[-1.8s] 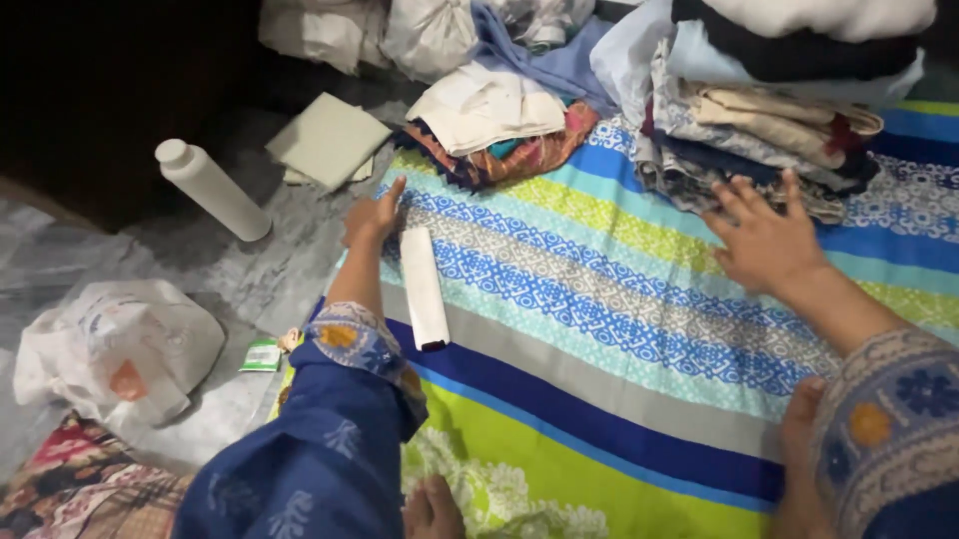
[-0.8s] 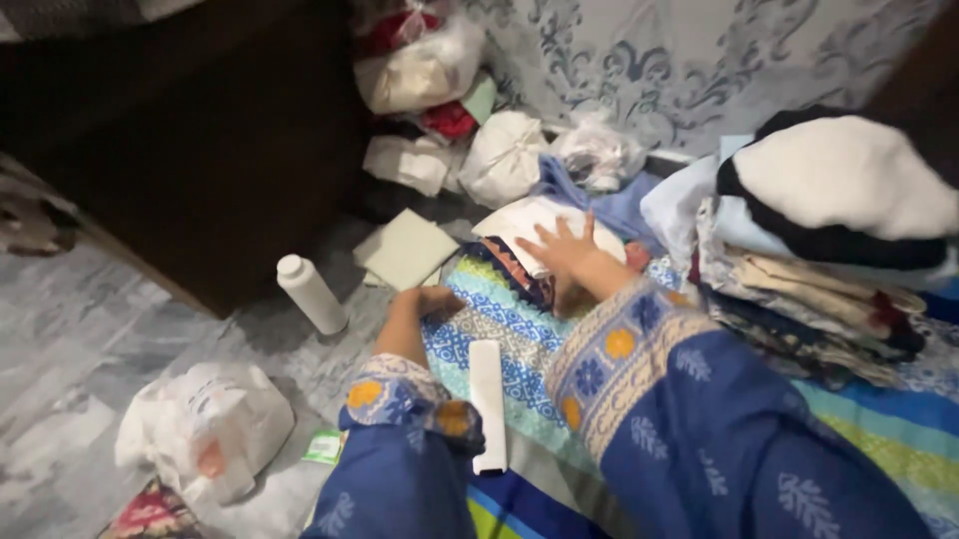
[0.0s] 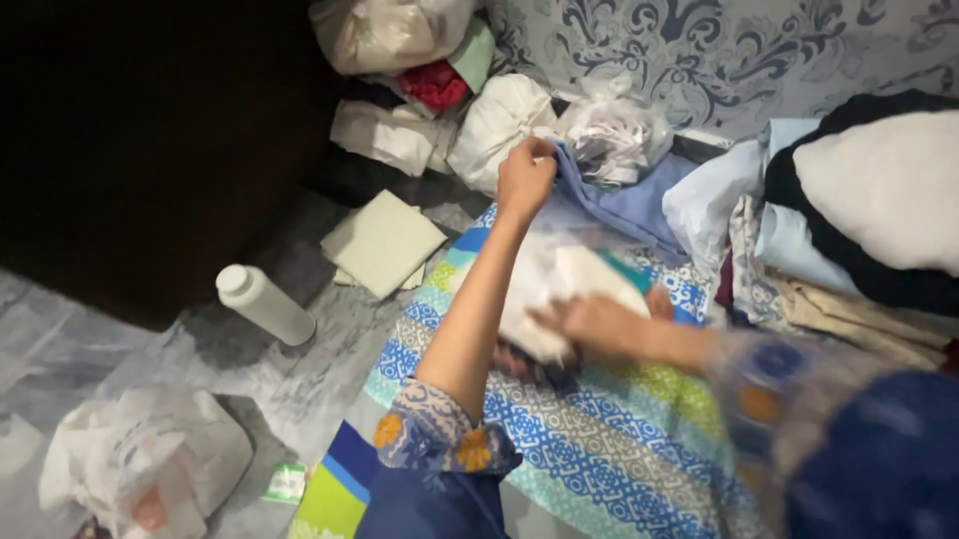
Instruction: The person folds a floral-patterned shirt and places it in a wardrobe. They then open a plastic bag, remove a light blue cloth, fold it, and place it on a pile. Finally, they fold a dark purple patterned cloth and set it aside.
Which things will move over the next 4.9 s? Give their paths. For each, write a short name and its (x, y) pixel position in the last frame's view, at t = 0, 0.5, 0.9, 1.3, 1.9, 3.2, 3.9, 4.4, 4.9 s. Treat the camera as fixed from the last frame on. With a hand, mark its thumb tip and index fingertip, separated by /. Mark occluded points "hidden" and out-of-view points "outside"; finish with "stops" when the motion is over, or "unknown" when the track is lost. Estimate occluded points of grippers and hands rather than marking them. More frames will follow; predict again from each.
stack of folded cream and patterned fabrics: (577, 307) (580, 369) (567, 388) stops
translucent plastic bag of fabric strips: (614, 135) (614, 135) (595, 131) (600, 144) (525, 311) (552, 331) stops
light blue cloth: (629, 202) (625, 204) (582, 210) (616, 217) stops
left hand: (547, 159)/(547, 148) (567, 190)/(560, 180) (561, 235)/(548, 201) (556, 195)/(534, 166) (503, 242)/(501, 243) (534, 325)/(530, 314) (550, 335)/(555, 324) (559, 320)/(548, 313) (556, 318)/(543, 309)
right hand: (568, 330)/(530, 306) (590, 400)/(526, 352) (582, 196)/(585, 143) (574, 202)/(572, 181) (598, 342)/(555, 320) (561, 339)/(555, 333) (570, 341)/(561, 321) (574, 331)/(576, 315) (562, 329)/(557, 314)

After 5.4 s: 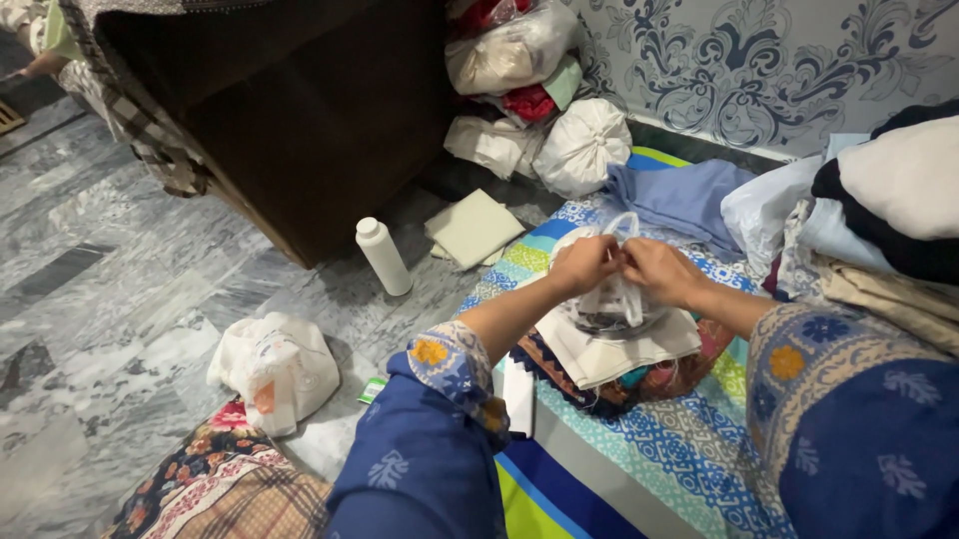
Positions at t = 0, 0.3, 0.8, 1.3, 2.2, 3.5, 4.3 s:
right hand: (622, 270)/(626, 256) (623, 267)/(628, 253) (624, 269)/(624, 257) (624, 258)/(625, 252) (622, 269)/(626, 254) (619, 257)/(619, 230) (619, 262)/(627, 235)

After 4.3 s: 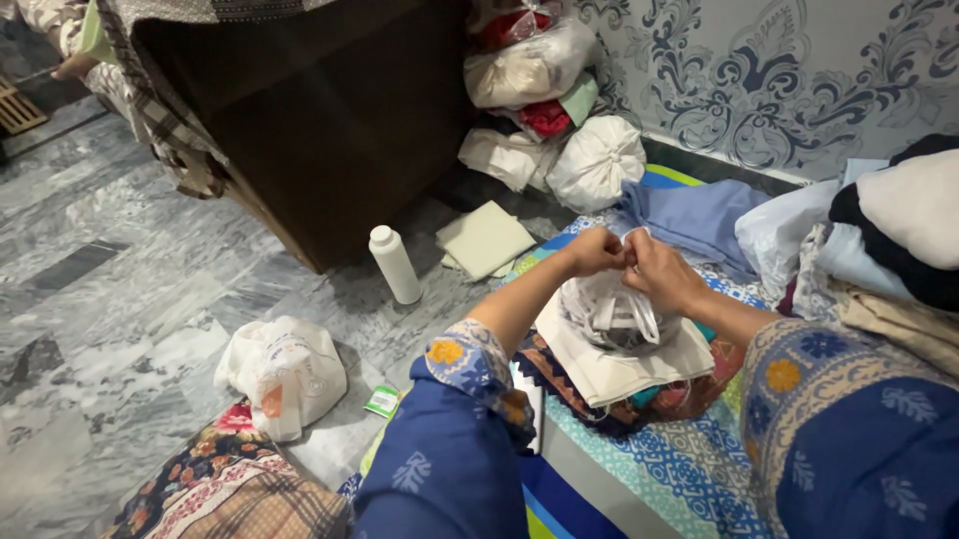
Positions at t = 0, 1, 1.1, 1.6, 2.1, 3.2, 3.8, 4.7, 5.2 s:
left hand: (629, 263)/(615, 261) (624, 261)/(603, 273) (625, 258)/(605, 269) (621, 262)/(612, 265) (605, 254)/(595, 257) (611, 256)/(612, 247) (618, 252)/(607, 243) (602, 231)/(595, 247) (598, 234)/(595, 238)
right hand: (624, 274)/(633, 248) (619, 274)/(629, 243) (618, 271)/(627, 244) (620, 264)/(627, 243) (630, 256)/(643, 232) (627, 251)/(624, 245) (622, 248)/(621, 240) (620, 250)/(615, 235) (618, 259)/(607, 255)

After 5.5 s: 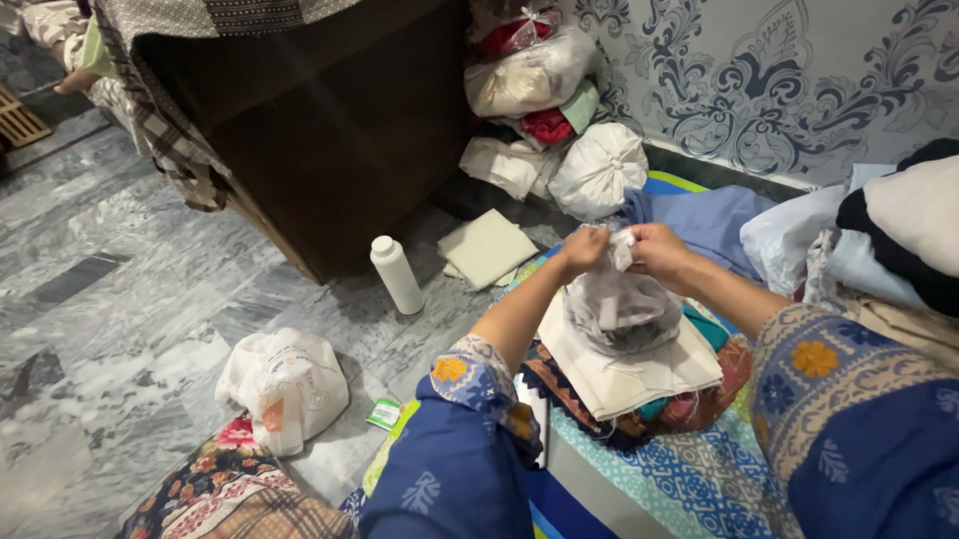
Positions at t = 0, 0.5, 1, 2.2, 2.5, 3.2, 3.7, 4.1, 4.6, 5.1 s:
translucent plastic bag of fabric strips: (622, 305) (625, 302) (618, 309) (601, 283) (598, 285) (604, 299) (595, 288) (577, 288) stops
left hand: (607, 233)/(604, 249) (601, 253)/(605, 247) (595, 278)/(612, 260) (591, 222)/(559, 226) (598, 183)/(570, 182) (554, 285)/(560, 267) (567, 309)/(548, 284) (519, 362)/(548, 321) (503, 362)/(566, 321) (506, 368)/(535, 348)
right hand: (618, 256)/(610, 250) (630, 223)/(631, 221) (618, 282)/(632, 277) (647, 222)/(639, 203) (661, 181)/(652, 194) (676, 379)/(648, 311) (590, 321)/(578, 317) (596, 307)/(570, 283) (587, 303)/(584, 277) (590, 331)/(564, 289)

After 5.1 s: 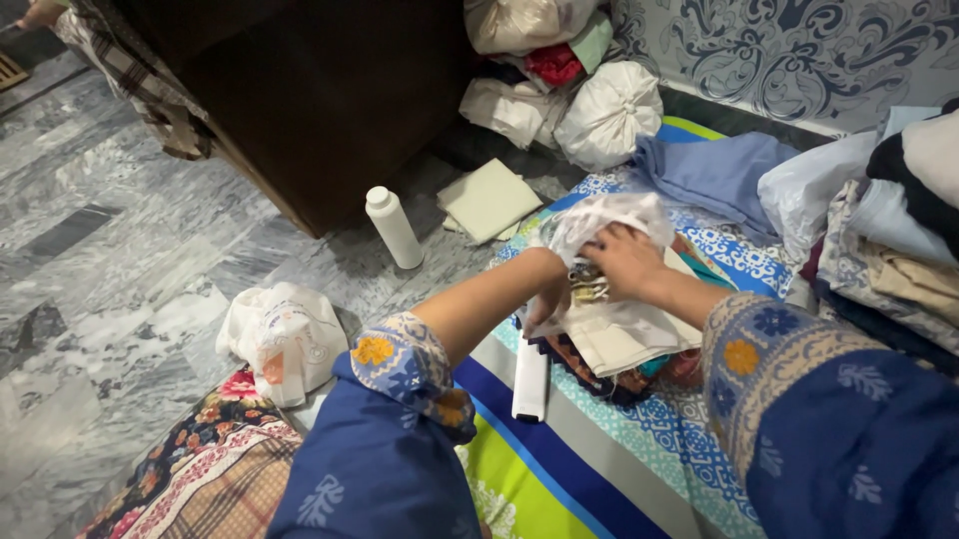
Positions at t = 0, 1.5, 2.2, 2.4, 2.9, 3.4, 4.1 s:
translucent plastic bag of fabric strips: (599, 247) (622, 252) stops
light blue cloth: (710, 177) (717, 163) (714, 158) (728, 147) (740, 115) (685, 197) (694, 207)
left hand: (519, 334)/(549, 312) (637, 204)/(634, 192) (674, 193)/(660, 186) (677, 177)/(662, 130) (649, 40)/(639, 33) (644, 81)/(642, 70) (611, 17)/(610, 12)
right hand: (609, 294)/(582, 249) (745, 204)/(743, 196) (749, 183)/(766, 158) (775, 125)/(787, 108) (850, 82)/(817, 72) (730, 87)/(749, 41) (814, 25)/outside

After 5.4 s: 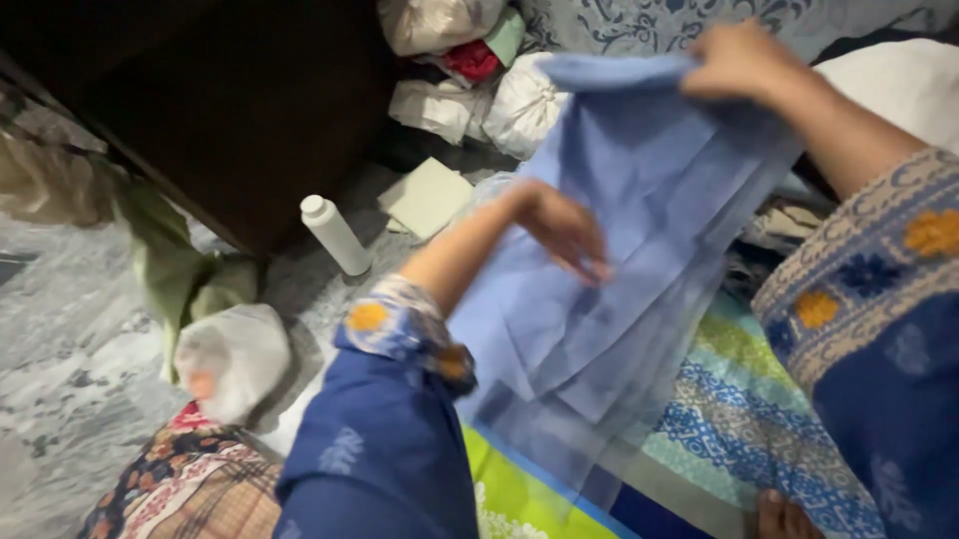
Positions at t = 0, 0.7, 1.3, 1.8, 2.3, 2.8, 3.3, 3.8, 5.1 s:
light blue cloth: (614, 255) (557, 311) (564, 363) (582, 276) (578, 129) (571, 311) (550, 298) (560, 296) (573, 120)
left hand: (594, 255)/(604, 274) (572, 189)/(570, 176) (547, 246)/(565, 234) (502, 193)/(517, 164) unknown
right hand: (693, 88)/(692, 62) (531, 395)/(517, 374) (598, 286)/(593, 234) (620, 207)/(619, 189) (660, 68)/(662, 61) (632, 333)/(605, 323) (560, 256)/(554, 219) (569, 257)/(564, 238) (642, 99)/(633, 48)

